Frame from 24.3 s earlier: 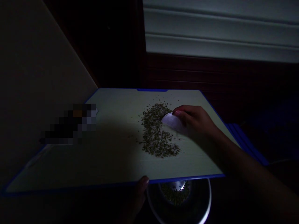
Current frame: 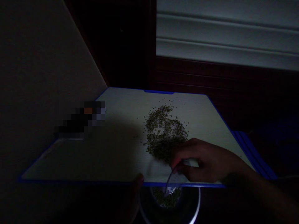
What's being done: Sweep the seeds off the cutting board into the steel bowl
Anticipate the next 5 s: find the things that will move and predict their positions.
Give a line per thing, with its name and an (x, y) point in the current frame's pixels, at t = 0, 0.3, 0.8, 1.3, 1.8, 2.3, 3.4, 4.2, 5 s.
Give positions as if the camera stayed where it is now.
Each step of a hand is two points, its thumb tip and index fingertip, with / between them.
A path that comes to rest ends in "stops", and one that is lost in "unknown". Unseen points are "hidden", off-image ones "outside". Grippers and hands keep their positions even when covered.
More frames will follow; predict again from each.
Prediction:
clear plastic protractor: (172, 179) hidden hidden hidden hidden (169, 176) (191, 121) (202, 143) (192, 153)
steel bowl: (170, 202) (154, 213) (158, 216) (156, 219) (156, 220) (161, 213) (170, 202) (171, 203) (180, 202)
right hand: (184, 172)/(173, 175) outside outside outside outside (172, 171)/(168, 169) (191, 106)/(194, 116) (202, 139)/(202, 138) (185, 145)/(186, 146)

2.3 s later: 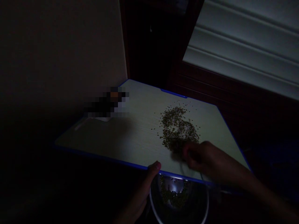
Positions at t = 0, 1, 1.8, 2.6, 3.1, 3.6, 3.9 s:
clear plastic protractor: (186, 167) (203, 126) (214, 146) (205, 152) (202, 151) (205, 158) (205, 158)
steel bowl: (173, 200) (179, 192) (177, 195) (188, 194) (187, 192) stops
right hand: (190, 163)/(185, 161) (206, 112)/(205, 122) (214, 142)/(213, 142) (200, 144)/(200, 146) (198, 145)/(192, 144) (201, 154)/(196, 152) (201, 155)/(196, 154)

